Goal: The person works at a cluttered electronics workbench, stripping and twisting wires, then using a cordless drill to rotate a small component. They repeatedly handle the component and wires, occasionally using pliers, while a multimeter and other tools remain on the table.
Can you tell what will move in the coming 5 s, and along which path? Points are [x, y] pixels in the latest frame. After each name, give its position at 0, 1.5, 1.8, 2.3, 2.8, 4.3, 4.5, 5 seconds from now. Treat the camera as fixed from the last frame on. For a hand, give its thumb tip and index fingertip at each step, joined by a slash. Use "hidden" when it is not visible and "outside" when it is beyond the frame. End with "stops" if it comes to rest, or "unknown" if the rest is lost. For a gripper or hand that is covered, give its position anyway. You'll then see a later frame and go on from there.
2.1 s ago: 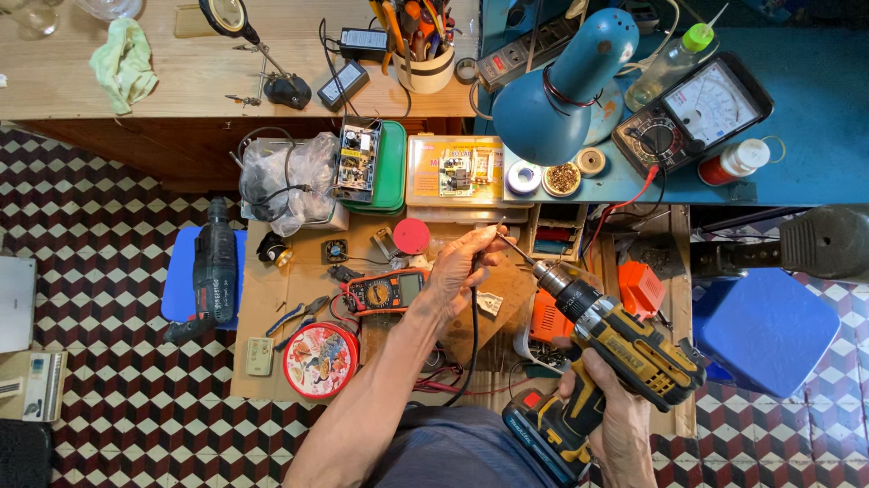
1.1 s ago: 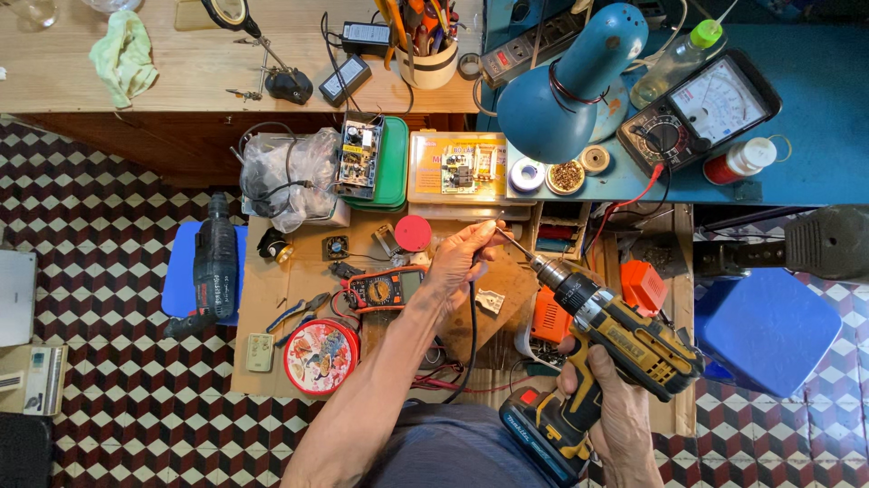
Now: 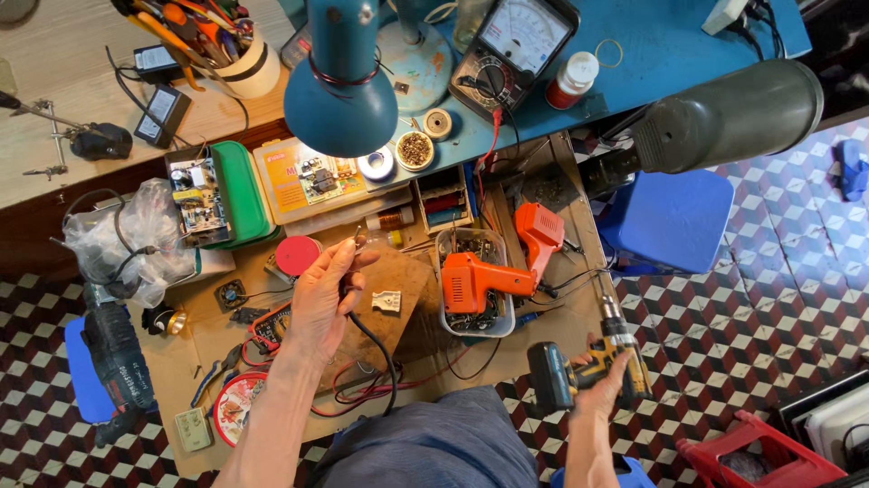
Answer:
yellow and black cordless drill: [621, 363] [567, 319] stops
left hand: [343, 243]/[362, 242] [369, 259]/[388, 235] [368, 254]/[380, 244] [375, 253]/[384, 249] [370, 248]/[382, 248] [375, 257]/[385, 256] stops
right hand: [634, 353]/[607, 336] [387, 223]/[386, 223] [393, 219]/[393, 223] [395, 219]/[394, 224] [394, 226]/[389, 227] [393, 237]/[393, 229] [394, 236]/[392, 231] [396, 239]/[392, 236]

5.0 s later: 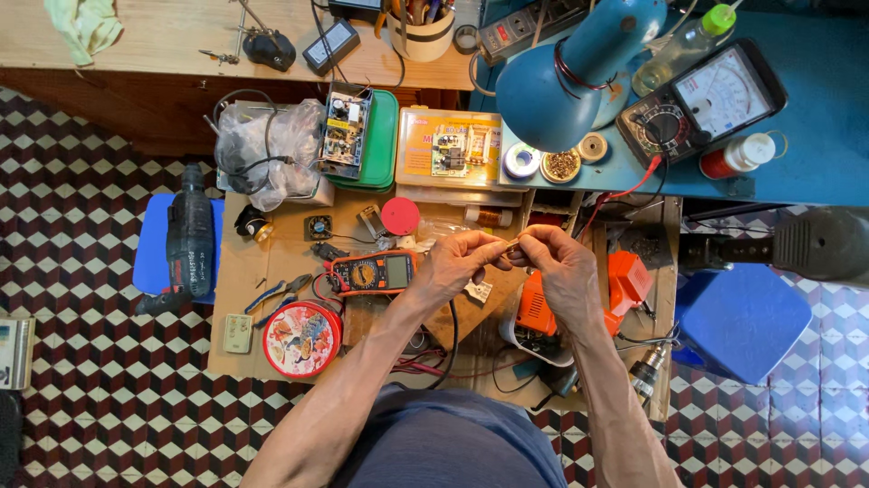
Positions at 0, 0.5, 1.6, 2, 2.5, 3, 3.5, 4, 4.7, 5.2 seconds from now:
yellow and black cordless drill: [644, 377] [644, 377] [622, 402] [656, 430] [697, 390] [611, 337] [611, 334] [615, 339] [612, 347] [588, 351]
black cable with stripped wire ends: [455, 328] [467, 332] [457, 339] [452, 326] [456, 319] [445, 320] stops
left hand: [500, 245]/[509, 249] [511, 249]/[515, 253] [470, 243]/[474, 249] [455, 227]/[460, 233] [466, 221]/[476, 227] [454, 217]/[463, 226] [454, 216]/[463, 225] [461, 217]/[469, 225] [461, 221]/[472, 228] [469, 228]/[473, 240]
right hand: [529, 239]/[521, 235] [534, 240]/[525, 237] [599, 395]/[588, 390] [637, 417]/[628, 410] [633, 409]/[645, 376] [569, 363]/[587, 336] [569, 361]/[590, 330] [564, 362]/[575, 326] [563, 365]/[567, 340] [548, 368]/[558, 360]

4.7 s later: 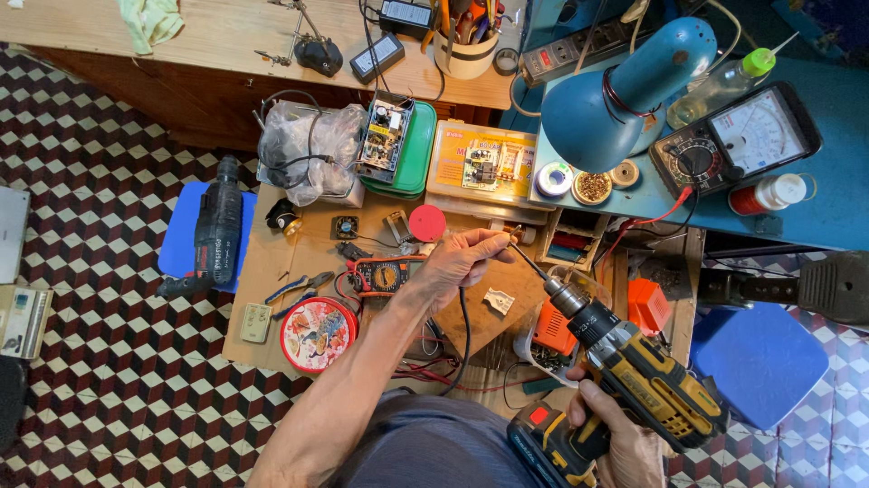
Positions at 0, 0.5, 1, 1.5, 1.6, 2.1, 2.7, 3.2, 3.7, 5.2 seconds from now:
yellow and black cordless drill: [635, 371] [607, 374] [618, 386] [623, 388] [626, 388] [629, 388] [635, 391] [633, 399] [627, 405] outside
left hand: [498, 237]/[507, 245] [503, 245]/[505, 257] [506, 239]/[522, 246] [505, 237]/[527, 240] [506, 237]/[528, 243] [505, 236]/[528, 246] [511, 245]/[528, 256] [518, 244]/[534, 257] [518, 245]/[531, 260] [485, 256]/[484, 236]
right hand: [585, 384]/[590, 361] [567, 388]/[576, 381] [572, 394]/[575, 375] [577, 394]/[582, 371] [579, 396]/[582, 371] [581, 396]/[585, 374] [587, 402]/[590, 384] [584, 399]/[584, 379] [579, 406]/[583, 393] outside/[677, 485]

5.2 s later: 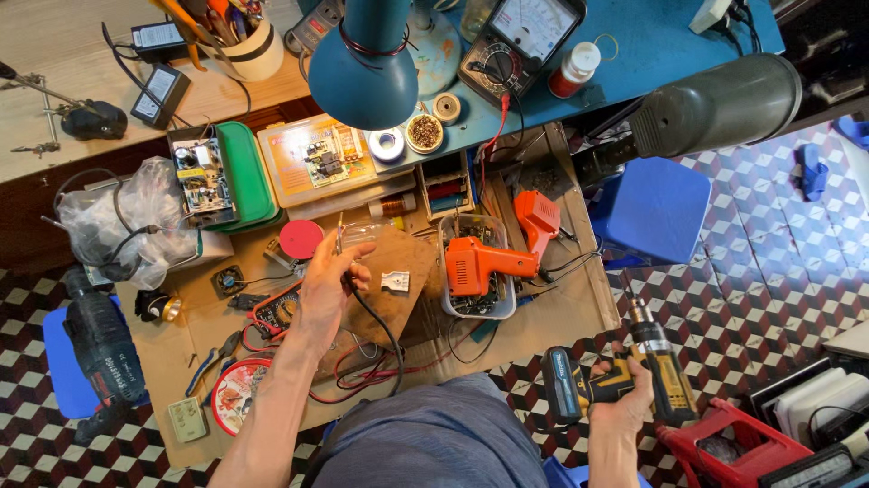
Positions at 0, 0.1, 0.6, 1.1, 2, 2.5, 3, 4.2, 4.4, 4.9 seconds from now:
yellow and black cordless drill: [654, 373] [628, 363] [580, 315] [596, 321] stops
black cable with stripped wire ends: [380, 321] [379, 322] [384, 330] [390, 353] [352, 379] [288, 418] [229, 455] [380, 346] [387, 330] [396, 282]
left hand: [350, 246]/[348, 224] [349, 250]/[351, 228] [354, 259]/[364, 245] [373, 282]/[386, 265] [296, 320]/[295, 308] [235, 378]/[235, 374] [190, 459]/[193, 451] [388, 277]/[396, 263] [393, 254]/[398, 242] [391, 215]/[398, 211]
right hand: [635, 359]/[632, 345] [619, 353]/[611, 336] [535, 312]/[524, 319] [407, 258]/[404, 248] [308, 308]/[313, 300] [258, 362]/[261, 356] [327, 341]/[333, 331] [421, 258]/[413, 253] [424, 241]/[417, 234] [420, 215]/[416, 207]

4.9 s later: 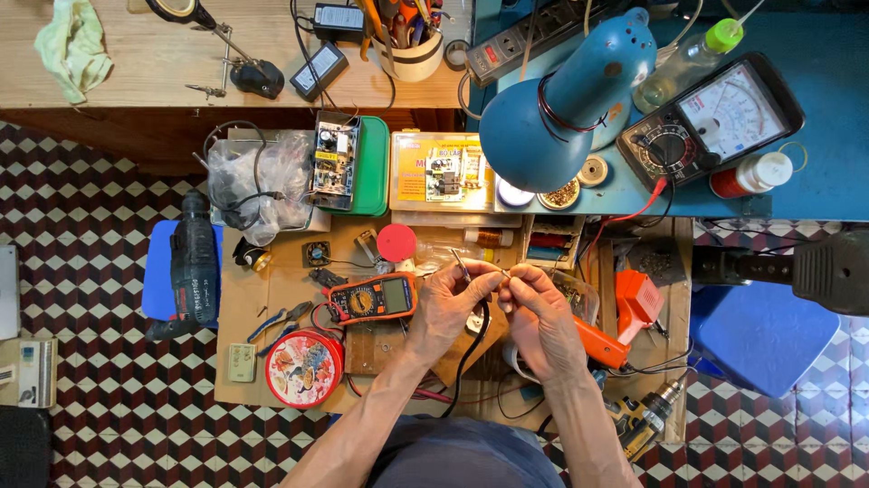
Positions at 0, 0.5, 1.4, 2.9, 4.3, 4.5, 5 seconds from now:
yellow and black cordless drill: [642, 423] [642, 423] [634, 442] [598, 378] [595, 386] [597, 387] [607, 386]
black cable with stripped wire ends: [475, 342] [471, 348] [470, 392] [448, 372] stops
left hand: [494, 278]/[499, 274] [495, 290]/[506, 282] [466, 304]/[473, 299] [431, 271]/[442, 268] [436, 277]/[449, 273] [438, 278]/[453, 274] [443, 279]/[459, 269]
right hand: [519, 285]/[516, 274] [518, 283]/[510, 275] [638, 415]/[625, 409] [549, 401]/[553, 375] [569, 399]/[562, 377] [576, 398]/[569, 374] [588, 395]/[576, 374]

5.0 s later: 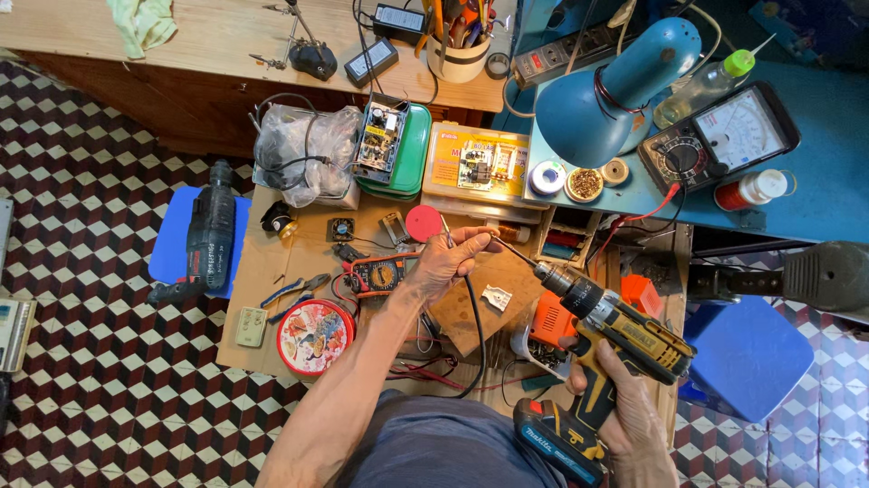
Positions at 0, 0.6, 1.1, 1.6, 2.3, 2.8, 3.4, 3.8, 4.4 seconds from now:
yellow and black cordless drill: [625, 332] [642, 339] [690, 483] [648, 448] [632, 438] stops
black cable with stripped wire ends: [479, 325] [483, 325] [484, 335] [500, 343] [496, 347] [495, 347] [498, 338] [487, 364] [488, 364]
left hand: [483, 238]/[495, 234] [484, 239]/[493, 236] [478, 247]/[486, 248] [500, 259]/[508, 263] [520, 283]/[528, 281] [518, 289]/[529, 279] [510, 273]/[525, 265] [541, 297]/[549, 284] [531, 282]/[539, 278]
right hand: [603, 347]/[591, 333] [626, 355]/[604, 336] [691, 477]/[659, 450] [632, 420]/[611, 406] [529, 289]/[535, 268] [531, 285]/[535, 272] [570, 289]/[568, 283] [557, 273]/[543, 244] [568, 284]/[560, 272]

